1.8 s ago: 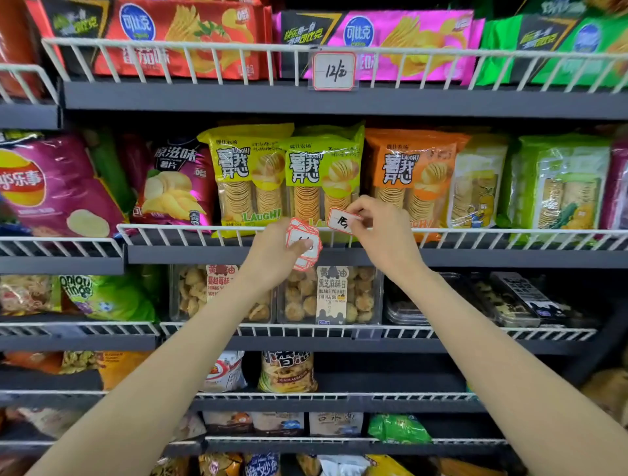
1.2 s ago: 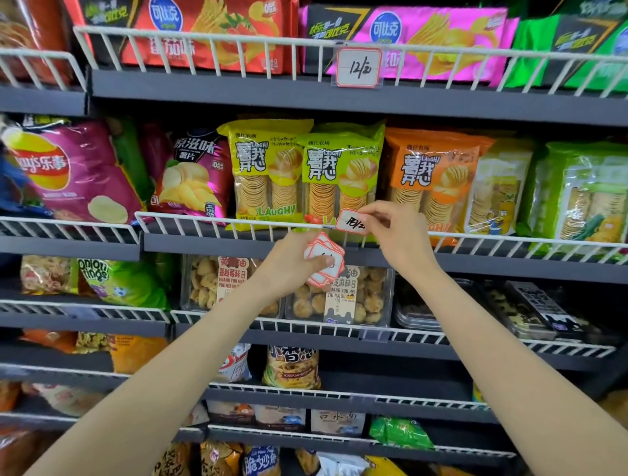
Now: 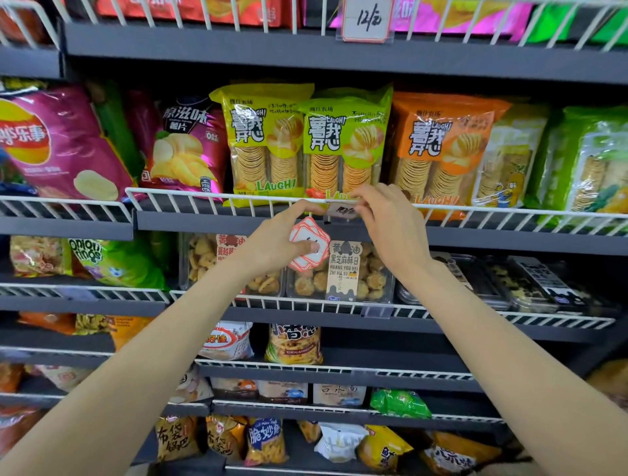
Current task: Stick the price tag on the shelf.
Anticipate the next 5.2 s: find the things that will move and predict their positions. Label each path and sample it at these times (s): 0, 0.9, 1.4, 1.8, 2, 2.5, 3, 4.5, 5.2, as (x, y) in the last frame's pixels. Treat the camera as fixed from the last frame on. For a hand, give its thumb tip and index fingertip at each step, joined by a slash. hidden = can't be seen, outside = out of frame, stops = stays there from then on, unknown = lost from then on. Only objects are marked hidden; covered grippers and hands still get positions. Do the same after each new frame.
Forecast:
stack of red-bordered price tags: (308, 244) (308, 242) (309, 240) (313, 238) (313, 237) (312, 238) (310, 241) (310, 223) (290, 209)
left hand: (320, 242)/(324, 209) (319, 238)/(326, 207) (316, 239)/(330, 200) (316, 236)/(335, 199) (314, 235)/(336, 198) (314, 234)/(335, 197) (308, 238)/(334, 197) (312, 216)/(330, 194) (301, 202)/(298, 191)
right hand: (363, 210)/(354, 197) (385, 232)/(362, 217) (386, 231)/(357, 215) (369, 228)/(353, 211) (361, 210)/(358, 200) (370, 223)/(355, 205) (380, 218)/(363, 206) (360, 212)/(359, 209) (311, 201)/(309, 195)

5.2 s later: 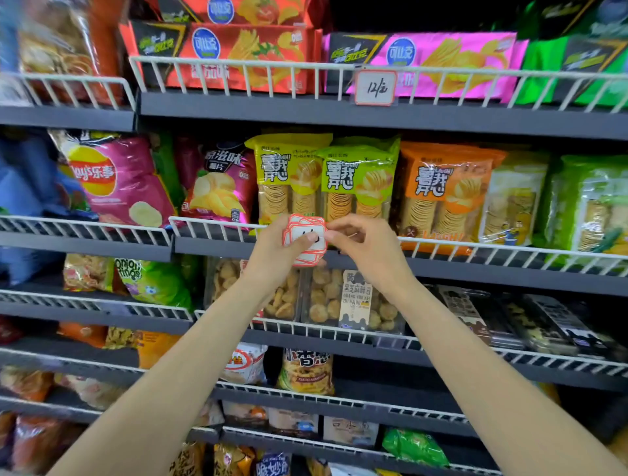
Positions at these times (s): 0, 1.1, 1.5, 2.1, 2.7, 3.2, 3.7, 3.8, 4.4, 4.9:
stack of red-bordered price tags: (305, 239) outside outside outside outside outside outside outside outside outside
left hand: (316, 234)/(313, 224) outside outside outside outside outside outside outside outside outside
right hand: (324, 233)/(322, 228) outside outside outside outside outside outside outside outside outside

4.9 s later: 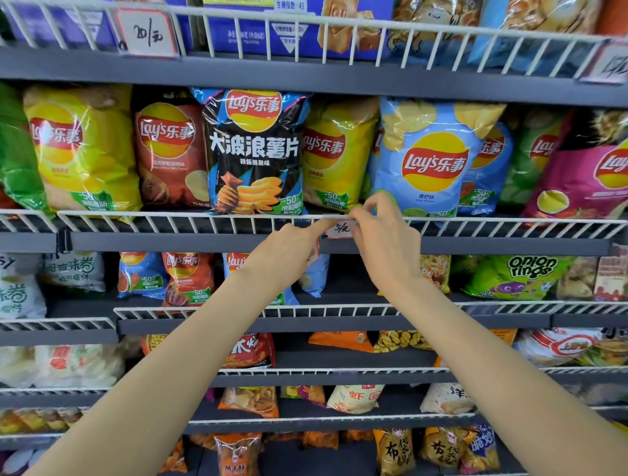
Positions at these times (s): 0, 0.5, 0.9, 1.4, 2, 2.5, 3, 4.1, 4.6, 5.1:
stack of red-bordered price tags: (314, 252) (313, 253) (309, 253) (316, 241) (261, 242) (67, 240) outside outside outside outside
5 yuan price tag: (341, 229) (341, 229) (340, 229) (341, 228) (333, 228) (325, 228) (325, 228) hidden hidden hidden
4 yuan price tag: hidden hidden hidden hidden (272, 229) (85, 230) outside outside outside outside
left hand: (294, 246)/(334, 206) (292, 257)/(336, 211) (302, 240)/(330, 210) (321, 232)/(324, 209) (264, 218)/(276, 220) (53, 213)/(75, 197) outside outside outside outside
right hand: (360, 231)/(360, 218) (346, 211)/(346, 208) (352, 215)/(348, 212) (352, 215)/(345, 206) (270, 226)/(283, 232) (83, 223)/(88, 228) outside outside outside outside

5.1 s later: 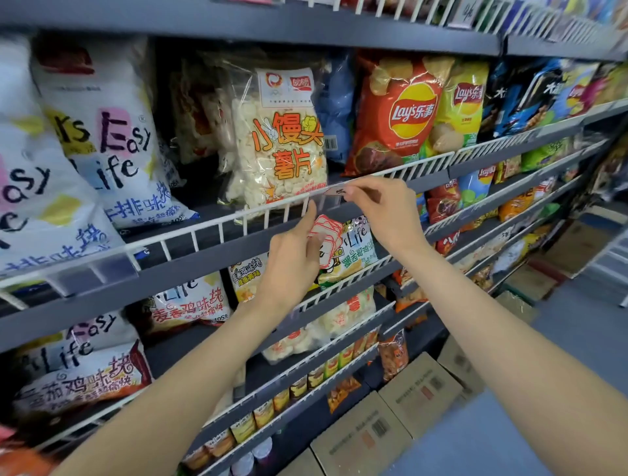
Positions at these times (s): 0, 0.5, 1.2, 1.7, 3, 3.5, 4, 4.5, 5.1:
stack of red-bordered price tags: (326, 240) (315, 231) (324, 242) (310, 237) (305, 237) (305, 231) (305, 230) (298, 215) (300, 219)
4 yuan price tag: (338, 191) (337, 189) (330, 183) (331, 187) (322, 199) (326, 203) (323, 203) (325, 203) hidden
left hand: (314, 232)/(309, 192) (311, 219)/(309, 195) (327, 230)/(317, 202) (310, 225)/(318, 201) (307, 222)/(319, 196) (302, 217)/(307, 194) (302, 215)/(305, 189) (288, 200)/(289, 184) (298, 205)/(305, 195)
right hand: (348, 186)/(342, 187) (346, 185)/(339, 183) (340, 175)/(334, 177) (338, 179)/(333, 183) (344, 206)/(335, 199) (341, 209)/(329, 190) (341, 223)/(324, 198) (336, 211)/(322, 193) (298, 213)/(316, 206)

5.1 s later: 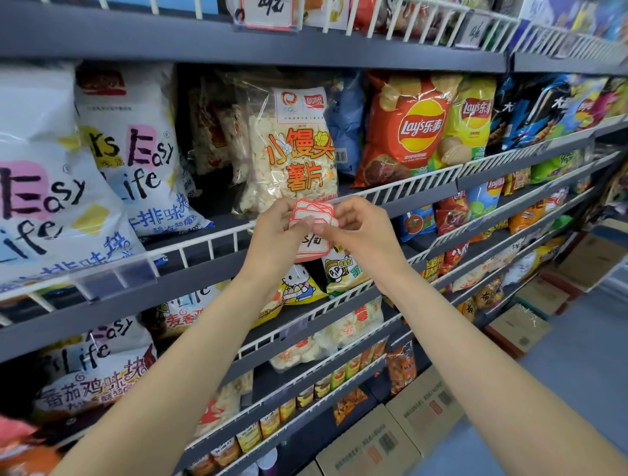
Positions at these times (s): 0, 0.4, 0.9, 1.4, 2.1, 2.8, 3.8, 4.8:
stack of red-bordered price tags: (311, 230) (314, 226) (261, 234) (127, 315) (109, 346) (88, 340) (85, 341) (77, 338)
5 yuan price tag: (313, 241) (324, 234) (282, 234) (178, 259) (142, 261) (107, 273) (113, 282) (101, 287)
left hand: (310, 216)/(316, 206) (308, 213)/(320, 207) (252, 222)/(256, 207) (114, 306)/(109, 282) (98, 331)/(58, 281) (74, 328)/(79, 291) (70, 329)/(73, 285) (62, 326)/(64, 278)
right hand: (310, 223)/(326, 217) (324, 222)/(332, 221) (288, 221)/(287, 223) (190, 256)/(184, 242) (146, 264)/(146, 257) (116, 267)/(116, 260) (140, 275)/(125, 264) (114, 282)/(118, 271)

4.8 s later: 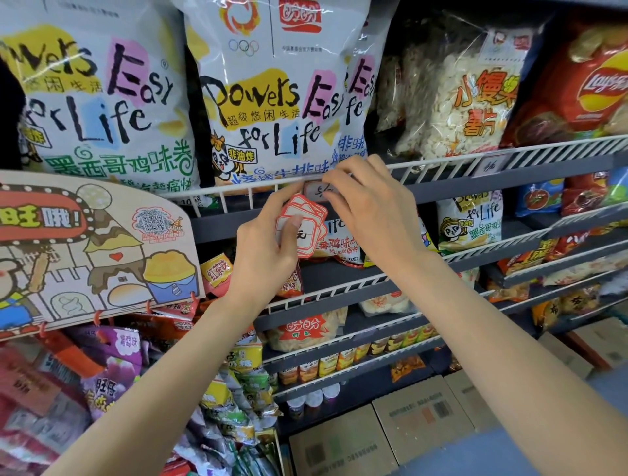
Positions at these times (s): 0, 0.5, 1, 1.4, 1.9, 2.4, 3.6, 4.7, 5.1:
stack of red-bordered price tags: (303, 225) (308, 224) (309, 223) (306, 229) (333, 264) (373, 287) (419, 293) (402, 304) (402, 305)
5 yuan price tag: hidden hidden hidden hidden hidden (383, 282) (423, 263) (411, 267) (407, 271)
left hand: (295, 214)/(302, 177) (298, 213)/(310, 173) (296, 214)/(307, 172) (295, 218)/(302, 187) (331, 249)/(333, 243) (374, 275)/(377, 273) (416, 284)/(401, 273) (397, 295)/(396, 276) (395, 295)/(394, 274)
right hand: (330, 187)/(332, 180) (334, 189)/(333, 177) (339, 187)/(339, 172) (344, 182)/(345, 178) (330, 257)/(340, 250) (385, 276)/(384, 270) (431, 256)/(425, 257) (427, 269)/(418, 263) (422, 272)/(413, 262)

